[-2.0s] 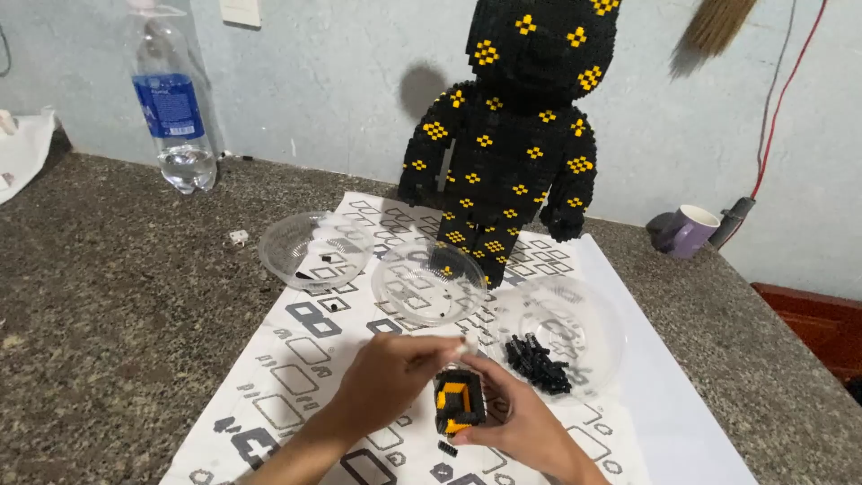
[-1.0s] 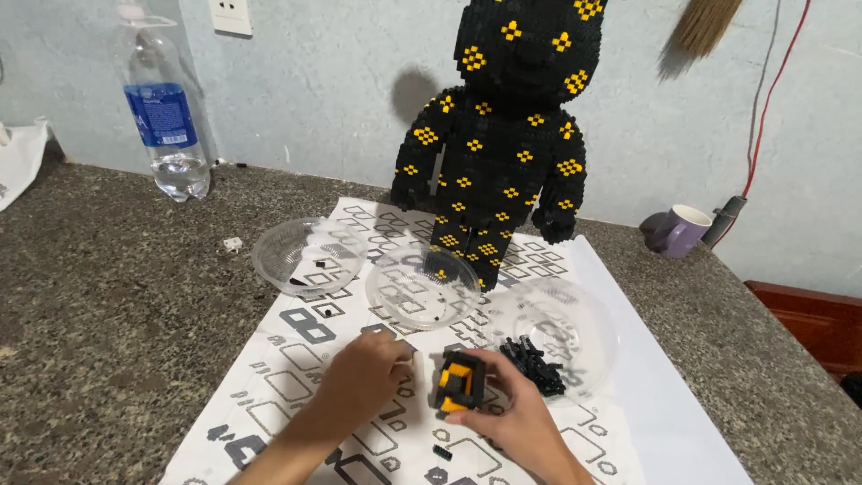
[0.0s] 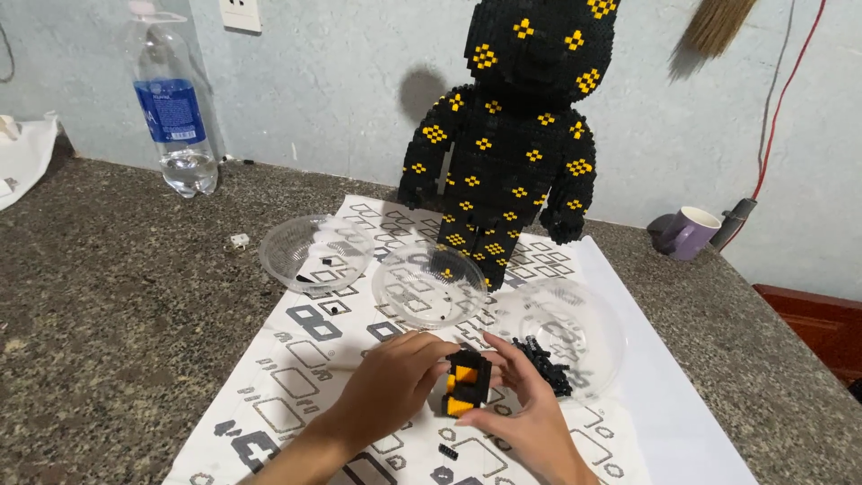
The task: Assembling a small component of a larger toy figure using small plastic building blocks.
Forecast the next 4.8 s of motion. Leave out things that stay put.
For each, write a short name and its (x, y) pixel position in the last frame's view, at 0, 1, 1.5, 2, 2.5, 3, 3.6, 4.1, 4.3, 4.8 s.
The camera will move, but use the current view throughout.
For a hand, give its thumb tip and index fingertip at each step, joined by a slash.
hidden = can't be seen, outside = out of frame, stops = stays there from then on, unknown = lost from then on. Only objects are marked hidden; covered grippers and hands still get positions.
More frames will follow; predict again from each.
black and yellow block assembly: (466, 384) (469, 380) (470, 377) (469, 380) (472, 379) (486, 370) (464, 385) (460, 384) (459, 387) (464, 400)
left hand: (442, 366)/(453, 353) (445, 355)/(454, 345) (446, 350)/(454, 348) (446, 352)/(455, 350) (454, 361)/(464, 346) (464, 372)/(471, 357) (455, 371)/(474, 354) (454, 368)/(460, 360) (455, 371)/(461, 363) (459, 382)/(458, 377)
right hand: (454, 416)/(481, 336) (461, 407)/(484, 339) (459, 408)/(487, 333) (458, 414)/(486, 333) (459, 410)/(475, 339) (475, 391)/(481, 348) (453, 415)/(464, 352) (501, 375)/(497, 344) (538, 353)/(536, 335) (549, 365)/(541, 341)

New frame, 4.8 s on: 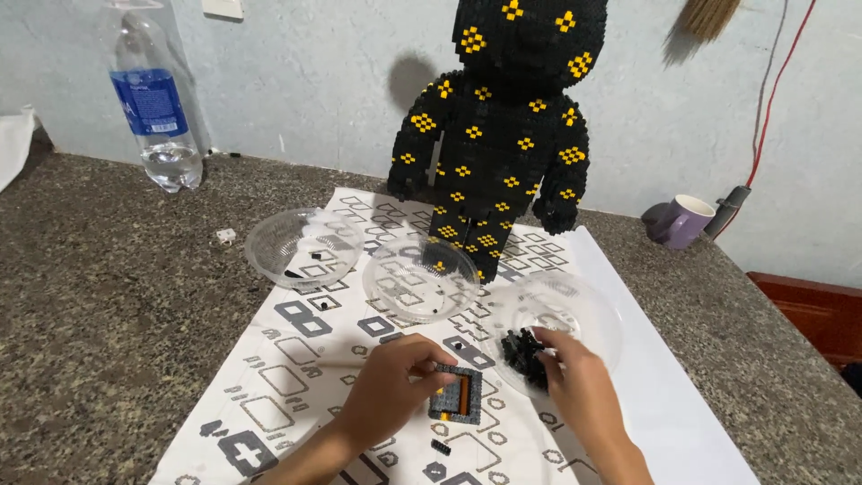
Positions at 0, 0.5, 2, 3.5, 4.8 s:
small black brick: hidden hidden (523, 337) (475, 357) (466, 374)
right hand: (543, 357)/(536, 333) (542, 367)/(529, 336) (538, 345)/(526, 335) (479, 365)/(471, 354) (478, 381)/(469, 368)

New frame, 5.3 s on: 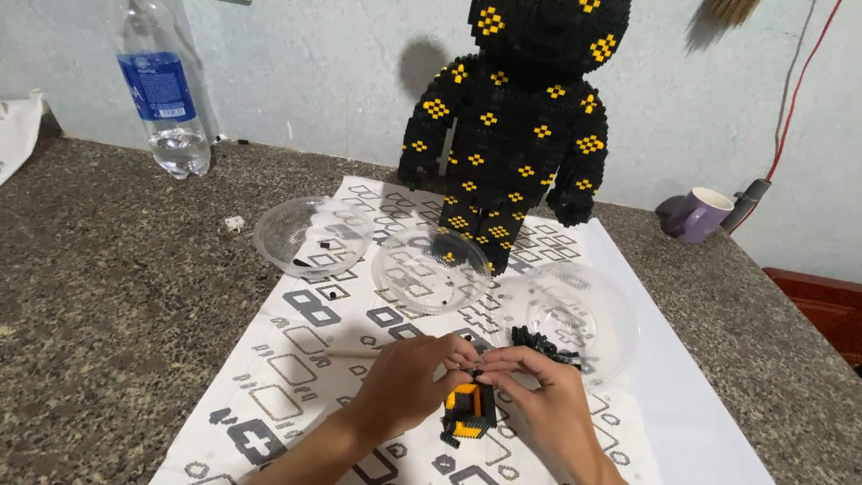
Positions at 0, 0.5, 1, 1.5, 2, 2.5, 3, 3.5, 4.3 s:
left hand: (461, 370)/(470, 361) (479, 368)/(481, 365) (484, 368)/(482, 366) (481, 367)/(484, 368) (479, 360)/(480, 363) (482, 366)/(482, 373) (480, 367)/(481, 372) (480, 367)/(480, 376) (488, 381)/(470, 385)
right hand: (487, 375)/(482, 361) (493, 375)/(492, 350) (497, 366)/(504, 341) (501, 363)/(503, 343) (500, 361)/(501, 341) (497, 362)/(498, 345) stops

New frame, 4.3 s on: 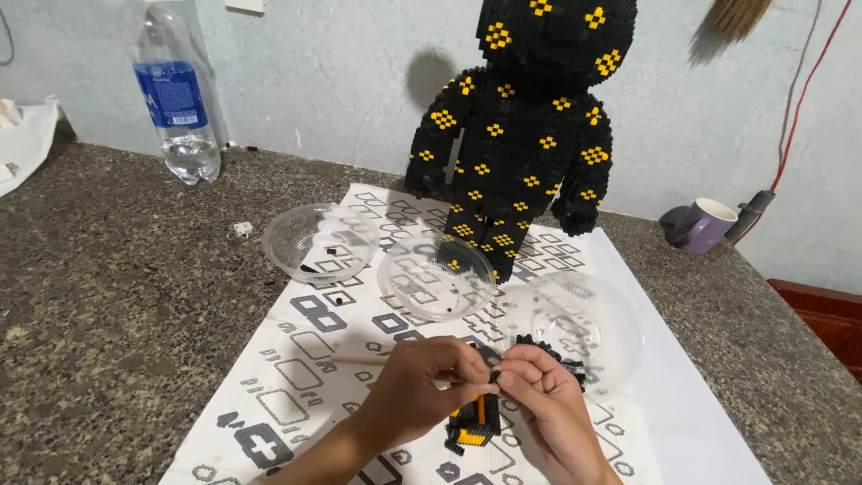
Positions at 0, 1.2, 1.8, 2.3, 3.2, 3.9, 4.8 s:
left hand: (493, 388)/(475, 391) (490, 387)/(476, 387) (490, 389)/(471, 390) (491, 387)/(472, 385) (490, 393)/(469, 389) (471, 372)/(478, 371) (463, 378)/(469, 384)
right hand: (503, 372)/(503, 355) (500, 373)/(501, 354) (500, 373)/(501, 355) (501, 373)/(501, 353) (499, 376)/(497, 356) (500, 366)/(493, 349) (492, 390)/(480, 366)

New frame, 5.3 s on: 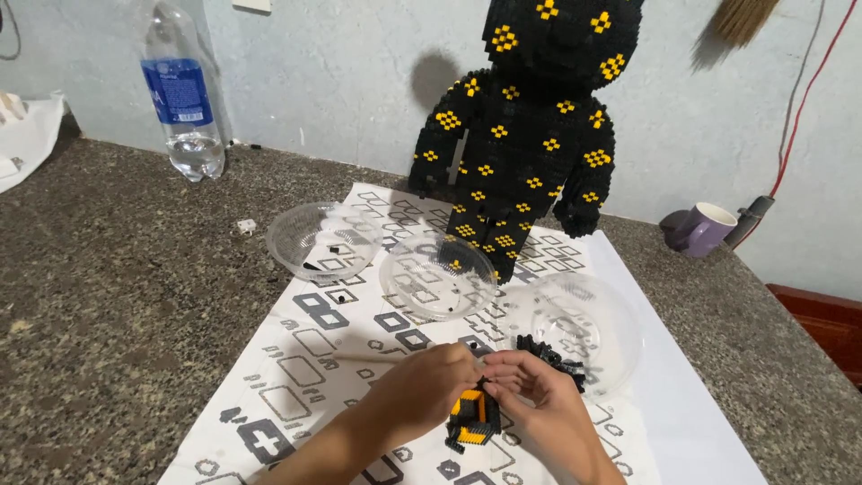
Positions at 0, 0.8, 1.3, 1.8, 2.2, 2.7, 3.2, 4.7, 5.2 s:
black and yellow block assembly: (474, 412) (473, 412) (473, 413) (471, 408) (469, 399) (468, 397) (469, 399) (482, 385) (489, 381)
small mallet with wooden handle and white head: (380, 360) (380, 360) (380, 360) (406, 359) (449, 376) (449, 353) (441, 357) (392, 340) (372, 358)
left hand: (462, 377)/(474, 380) (452, 380)/(461, 390) (462, 377)/(473, 381) (403, 356)/(405, 356) (437, 373)/(441, 384) (468, 355)/(472, 354) (441, 356)/(466, 349) (409, 340)/(421, 340) (459, 366)/(468, 349)
right hand: (492, 392)/(480, 366) (479, 443)/(477, 356) (473, 439)/(473, 356) (470, 434)/(472, 354) (466, 425)/(472, 347) (466, 424)/(480, 351) (467, 425)/(473, 353) (493, 406)/(493, 343) (495, 392)/(491, 343)

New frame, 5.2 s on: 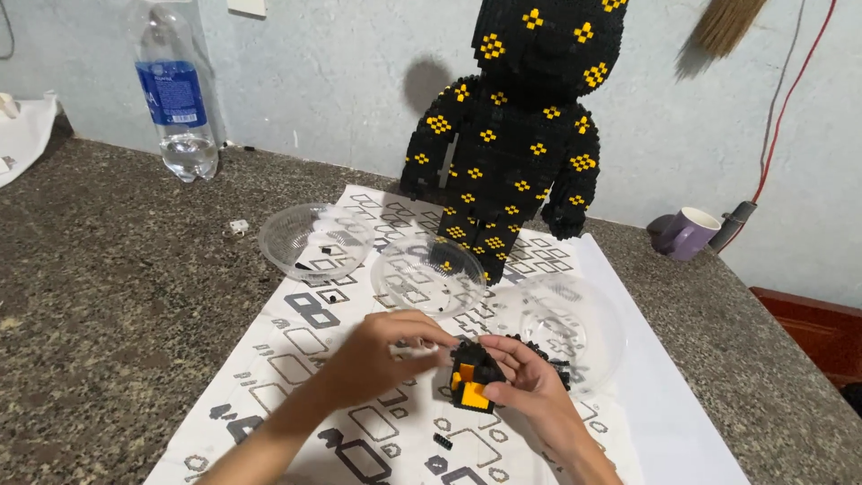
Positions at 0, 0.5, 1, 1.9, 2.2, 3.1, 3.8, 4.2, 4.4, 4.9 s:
black and yellow block assembly: (475, 377) (474, 377) (474, 377) (459, 386) stops
left hand: (446, 361)/(455, 345) (461, 393)/(459, 385) (463, 392)/(461, 382) (438, 411)/(438, 398) stops
right hand: (482, 388)/(479, 341) (479, 387)/(477, 343) (481, 384)/(477, 345) (555, 345)/(551, 326) (551, 368)/(539, 335) (547, 370)/(534, 337) (548, 370)/(540, 334) (547, 369)/(542, 329) (541, 357)/(543, 326) (533, 367)/(533, 339)

